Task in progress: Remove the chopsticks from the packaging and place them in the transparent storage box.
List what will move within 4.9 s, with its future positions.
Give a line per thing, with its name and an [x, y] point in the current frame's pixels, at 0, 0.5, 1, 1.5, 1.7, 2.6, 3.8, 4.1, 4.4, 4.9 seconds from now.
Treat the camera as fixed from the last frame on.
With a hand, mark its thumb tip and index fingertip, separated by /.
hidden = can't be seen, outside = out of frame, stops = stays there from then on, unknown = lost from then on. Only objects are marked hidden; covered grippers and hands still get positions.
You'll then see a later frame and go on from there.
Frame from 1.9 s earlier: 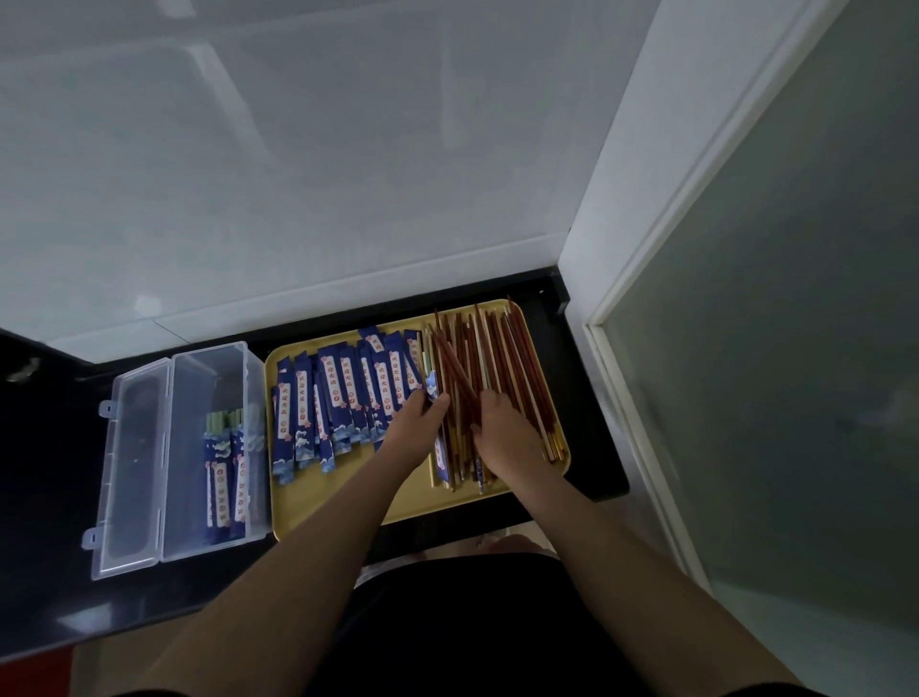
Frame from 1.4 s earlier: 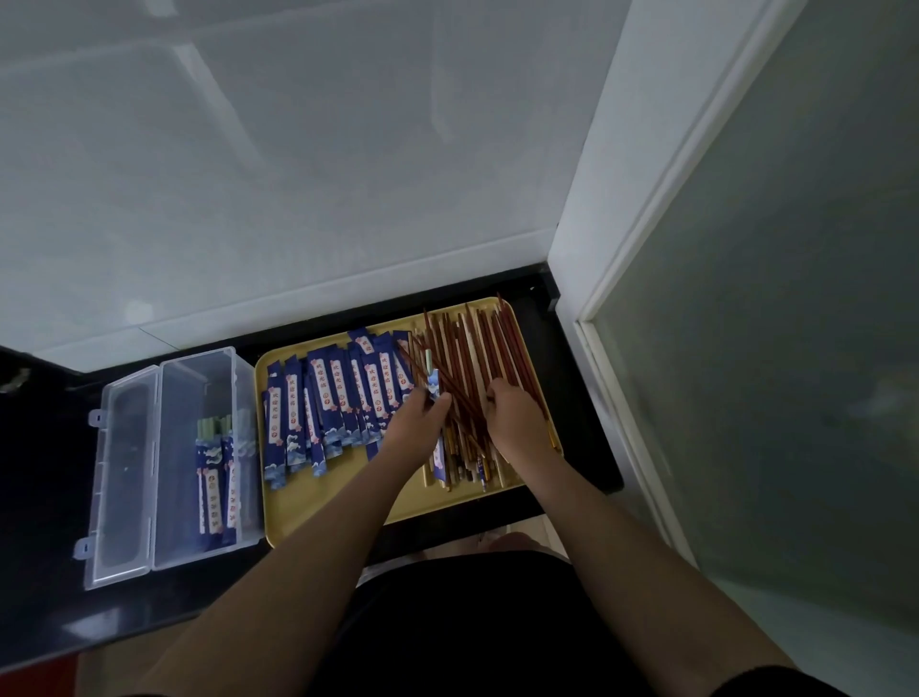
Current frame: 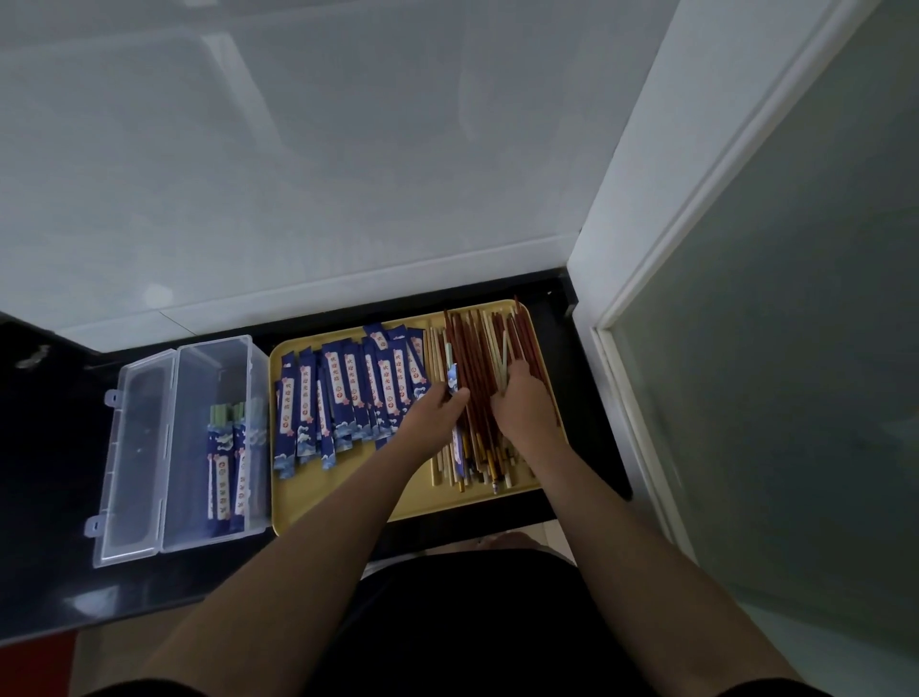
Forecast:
blue paper chopstick sleeve: [457, 423] [432, 381] [404, 390] [354, 386] [295, 389] [224, 488] hidden hidden hidden hidden
pale green chopstick: [504, 366] [508, 286] [458, 285] [361, 345] [302, 349] hidden hidden hidden hidden hidden
pale green chopstick: [451, 365] [443, 345] [423, 354] [362, 344] [299, 350] hidden hidden hidden hidden hidden
blue paper chopstick sleeve: hidden hidden hidden hidden hidden [349, 398] [363, 425] [367, 405] [357, 407] [357, 400]
gold-topped brown chopstick: hidden hidden hidden hidden hidden hidden [501, 396] [458, 333] [445, 285] [381, 327]
left hand: [466, 387]/[462, 403] [449, 371]/[446, 382] [431, 374]/[427, 384] [378, 369]/[365, 391] [313, 370]/[310, 375] [214, 451]/[219, 442] [395, 388]/[378, 379] [400, 390]/[386, 397] [392, 394]/[375, 403] [406, 385]/[389, 386]
right hand: [500, 386]/[502, 372] [507, 271]/[495, 290] [454, 263]/[444, 290] [378, 327]/[354, 286] [333, 331]/[317, 282] [343, 418]/[357, 413] [489, 401]/[496, 387] [443, 339]/[433, 328] [456, 251]/[439, 279] [374, 319]/[374, 343]

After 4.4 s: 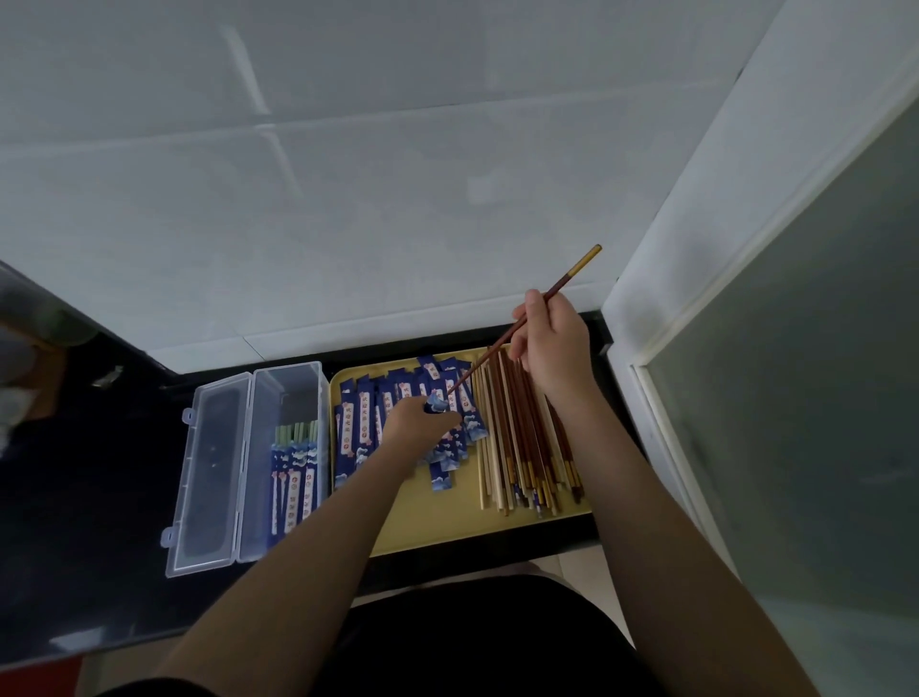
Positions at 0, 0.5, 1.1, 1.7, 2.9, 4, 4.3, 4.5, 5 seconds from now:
blue paper chopstick sleeve: [424, 428] [428, 421] [462, 444] [444, 465] [381, 443] [355, 457] [339, 460] [322, 462] [289, 487]
gold-topped brown chopstick: [523, 320] [461, 355] [495, 388] [475, 404] [404, 388] [393, 386] [376, 395] [352, 387] [290, 415]
gold-topped brown chopstick: hidden hidden hidden [550, 429] [459, 328] [414, 341] [386, 345] [354, 377] [289, 415]
left hand: [454, 418]/[441, 425] [473, 409]/[457, 409] [488, 391]/[491, 400] [460, 413]/[464, 414] [382, 409]/[400, 419] [372, 403]/[382, 422] [358, 408]/[368, 425] [336, 398]/[342, 413] [281, 427]/[283, 437]
right hand: [535, 292]/[517, 315] [456, 348]/[452, 369] [517, 357]/[494, 381] [542, 443]/[547, 438] [477, 280]/[459, 315] [411, 311]/[450, 269] [402, 301]/[405, 268] [356, 335]/[347, 346] [393, 409]/[391, 420]

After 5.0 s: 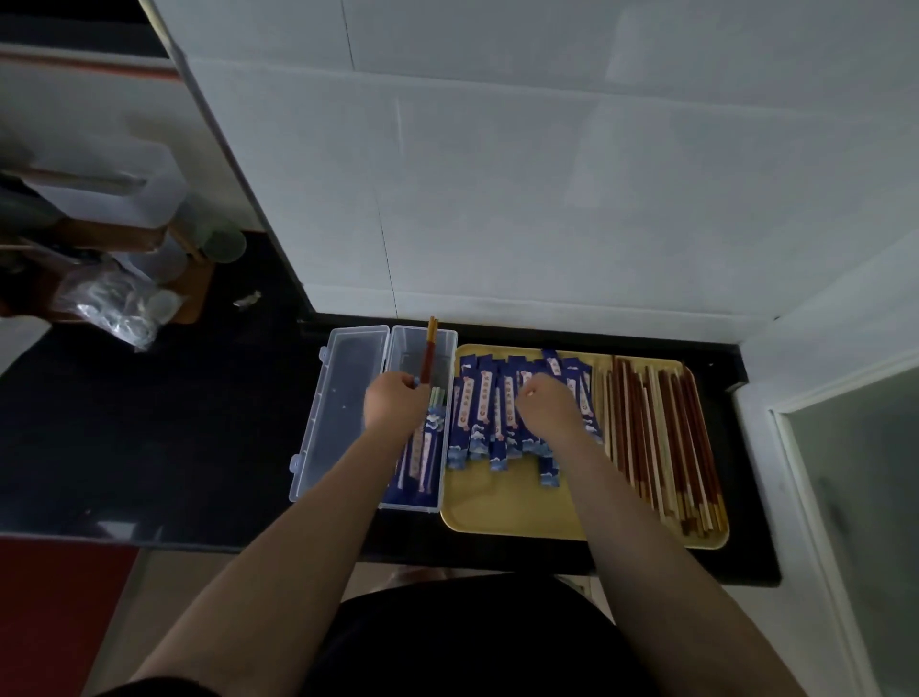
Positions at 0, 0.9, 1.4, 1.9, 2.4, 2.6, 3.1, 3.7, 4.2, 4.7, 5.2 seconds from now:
gold-topped brown chopstick: [427, 377] [438, 400] [440, 400] [440, 400] hidden hidden hidden hidden hidden hidden hidden
gold-topped brown chopstick: [424, 377] [435, 400] [436, 399] [436, 399] hidden hidden hidden hidden hidden hidden hidden
blue paper chopstick sleeve: [498, 414] [504, 417] [580, 408] [603, 446] [623, 460] [638, 461] [637, 451] [656, 444] [664, 466] [642, 459] [625, 453]
gold-topped brown chopstick: hidden hidden hidden [710, 449] [709, 444] [717, 423] [816, 355] [689, 398] [679, 408] [652, 398] [644, 397]
gold-topped brown chopstick: hidden hidden hidden hidden hidden hidden hidden hidden [714, 453] [758, 378] [772, 343]
left hand: [418, 386]/[422, 397] [433, 407]/[432, 406] [587, 404]/[586, 366] [625, 414]/[613, 426] [623, 405]/[636, 437] [620, 394]/[650, 438] [623, 392]/[641, 436] [649, 386]/[658, 424] [662, 424]/[657, 427] [637, 418]/[640, 427] [611, 428]/[628, 423]
right hand: [526, 395]/[525, 406] [504, 446]/[517, 442] [586, 377]/[592, 402] [703, 460]/[705, 464] [689, 460]/[689, 460] [695, 431]/[691, 405] [818, 336]/[782, 352] [720, 427]/[702, 427] [713, 473]/[707, 469] [735, 378]/[725, 369] [777, 306]/[744, 334]

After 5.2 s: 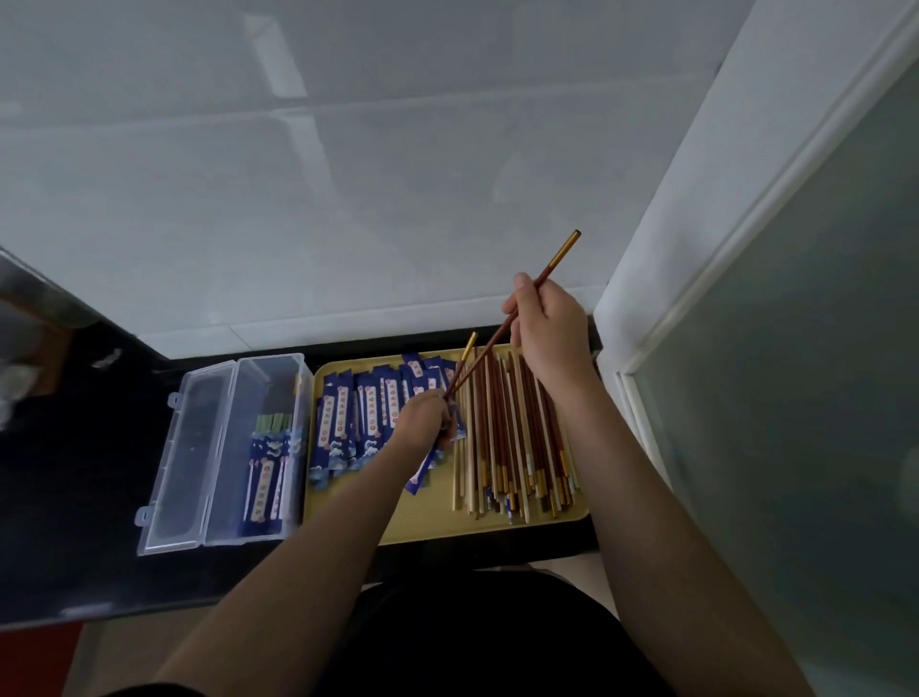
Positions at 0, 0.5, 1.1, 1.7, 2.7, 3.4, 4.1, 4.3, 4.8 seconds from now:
blue paper chopstick sleeve: [429, 444] [363, 442] [236, 445] [260, 479] [272, 472] [272, 472] hidden hidden hidden
gold-topped brown chopstick: [451, 385] [393, 371] [252, 384] [272, 419] [282, 417] [282, 417] hidden hidden hidden
gold-topped brown chopstick: [514, 313] [398, 372] [256, 384] [277, 418] [284, 417] [284, 417] hidden hidden hidden
blue paper chopstick sleeve: hidden hidden hidden [399, 410] [406, 438] [416, 431] [415, 437] [412, 439] [424, 438]
gold-topped brown chopstick: hidden hidden hidden hidden [516, 423] [509, 394] [528, 324] [529, 323] [460, 376]
left hand: [440, 421]/[449, 413] [387, 409]/[397, 402] [262, 394]/[274, 398] [275, 442]/[261, 420] [441, 409]/[428, 415] [449, 417]/[438, 426] [473, 416]/[446, 431] [475, 427]/[444, 432] [477, 404]/[462, 415]
right hand: [524, 276]/[509, 308] [400, 395]/[414, 408] [384, 387]/[381, 399] [401, 428]/[415, 427] [505, 444]/[515, 437] [497, 411]/[492, 381] [554, 278]/[528, 312] [555, 275]/[530, 309] [463, 392]/[475, 412]

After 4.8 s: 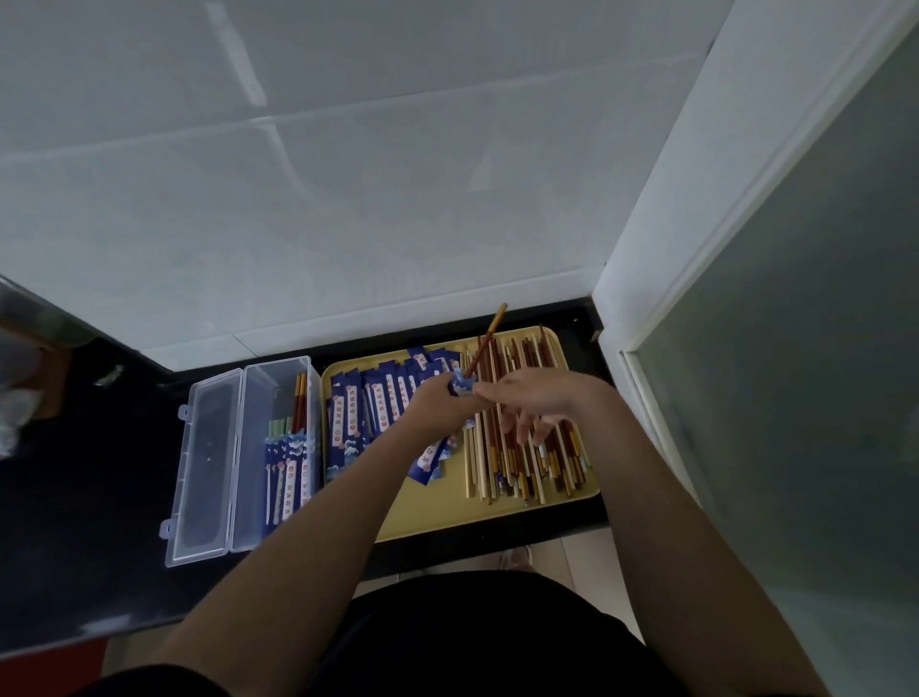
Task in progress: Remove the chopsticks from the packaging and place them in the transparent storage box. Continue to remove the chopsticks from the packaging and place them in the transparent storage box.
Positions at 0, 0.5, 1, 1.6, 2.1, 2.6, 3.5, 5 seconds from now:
blue paper chopstick sleeve: [441, 431] [430, 449] [436, 452] [431, 447] [423, 444] [415, 439] [413, 436] [280, 481]
gold-topped brown chopstick: [471, 368] [448, 383] [442, 386] [441, 383] [443, 376] [448, 390] [437, 382] [298, 424]
gold-topped brown chopstick: hidden [507, 412] [510, 412] [497, 391] [498, 313] [488, 312] [441, 370] [301, 423]
left hand: [490, 393]/[476, 405] [445, 406]/[445, 405] [443, 409]/[440, 408] [438, 402]/[437, 400] [431, 396]/[438, 396] [427, 402]/[444, 404] [424, 396]/[439, 395] [287, 427]/[285, 406]
right hand: [476, 384]/[488, 401] [494, 438]/[503, 433] [495, 437]/[501, 436] [485, 404]/[476, 396] [522, 261]/[504, 273] [516, 265]/[497, 277] [458, 322]/[455, 296] [380, 404]/[389, 408]

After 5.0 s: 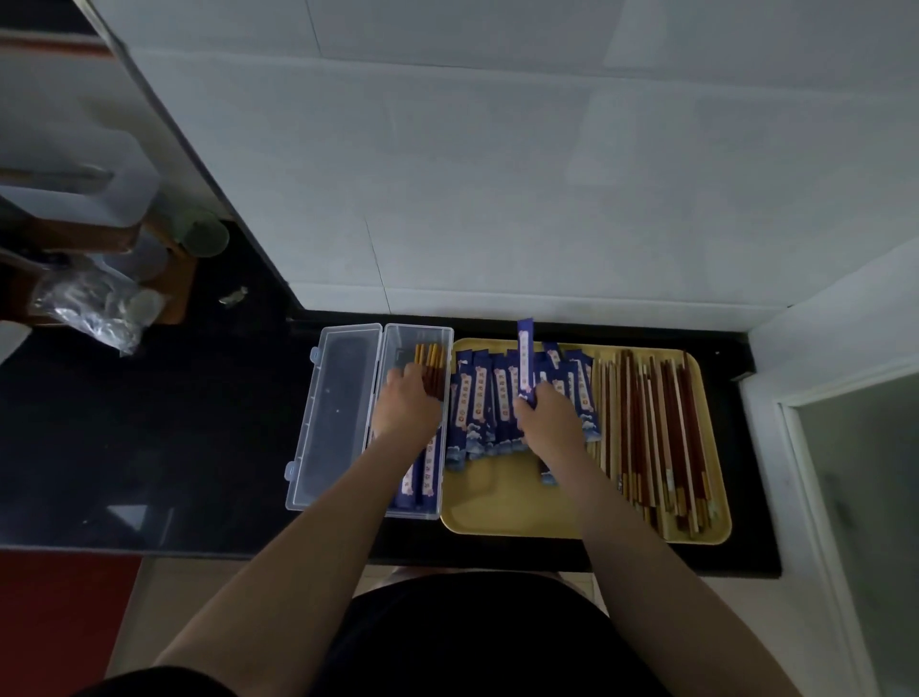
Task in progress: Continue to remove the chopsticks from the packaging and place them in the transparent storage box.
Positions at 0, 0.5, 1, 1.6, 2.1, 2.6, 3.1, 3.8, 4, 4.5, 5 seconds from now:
blue paper chopstick sleeve: [526, 366] [578, 401] [599, 458] [622, 458] [603, 454] [607, 448] [637, 483] [595, 471] [594, 461] [592, 450] [599, 424]
gold-topped brown chopstick: hidden hidden [699, 448] [724, 398] [788, 367] [763, 372] [680, 426] [627, 412] [624, 396] [627, 394] [645, 364]
gold-topped brown chopstick: hidden hidden hidden hidden hidden hidden hidden [660, 446] [687, 417] [781, 354] [666, 365]
left hand: [426, 398]/[423, 375] [591, 389]/[585, 379] [631, 418]/[621, 430] [641, 407]/[655, 435] [618, 430]/[630, 435] [630, 430]/[647, 431] [677, 451]/[683, 440] [629, 424]/[628, 428] [620, 416]/[621, 417] [606, 390]/[626, 418] [625, 359]/[636, 397]
right hand: [519, 397]/[525, 402] [593, 378]/[595, 401] [698, 466]/[702, 467] [725, 404]/[710, 394] [853, 335]/[818, 348] [818, 333]/[783, 347] [702, 398]/[680, 413] [647, 469]/[660, 477] [668, 445]/[676, 426] [818, 328]/[771, 349] [665, 351]/[648, 377]

